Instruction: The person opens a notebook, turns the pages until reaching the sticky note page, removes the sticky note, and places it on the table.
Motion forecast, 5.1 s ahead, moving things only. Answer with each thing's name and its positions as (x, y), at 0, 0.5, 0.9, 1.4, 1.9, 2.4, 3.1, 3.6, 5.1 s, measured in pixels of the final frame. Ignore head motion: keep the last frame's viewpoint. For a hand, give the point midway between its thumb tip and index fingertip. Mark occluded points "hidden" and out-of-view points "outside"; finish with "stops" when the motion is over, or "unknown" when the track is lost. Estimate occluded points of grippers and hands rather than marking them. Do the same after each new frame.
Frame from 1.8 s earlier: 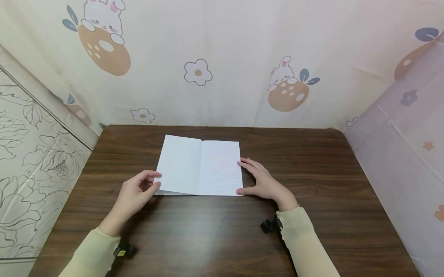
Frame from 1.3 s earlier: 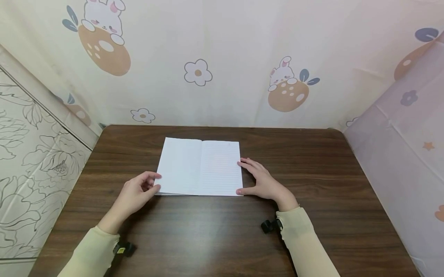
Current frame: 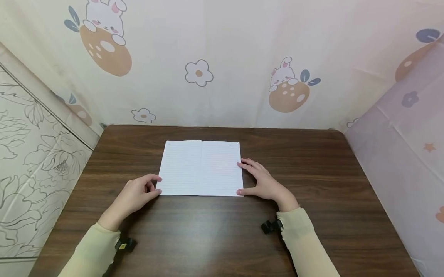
left hand: (166, 187) (174, 181) (198, 175) (217, 175) (227, 185) (228, 187) (223, 178) (222, 174) (208, 164)

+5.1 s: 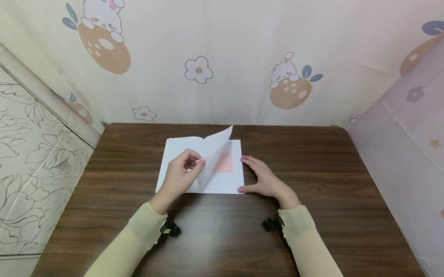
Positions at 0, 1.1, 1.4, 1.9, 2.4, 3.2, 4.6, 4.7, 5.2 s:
left hand: (209, 162) (178, 170) (172, 172) (167, 176) (167, 181) (168, 183) (183, 172) (183, 174) (181, 177)

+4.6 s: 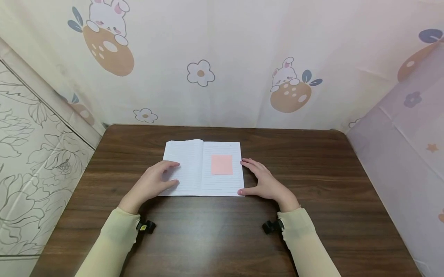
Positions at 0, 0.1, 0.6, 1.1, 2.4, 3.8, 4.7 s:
pink sticky note: (221, 165) (221, 165) (221, 165) (221, 165) (220, 165) (217, 146) (217, 145)
right hand: (247, 177) (247, 177) (247, 178) (244, 173) (228, 169) (230, 154) (228, 144)

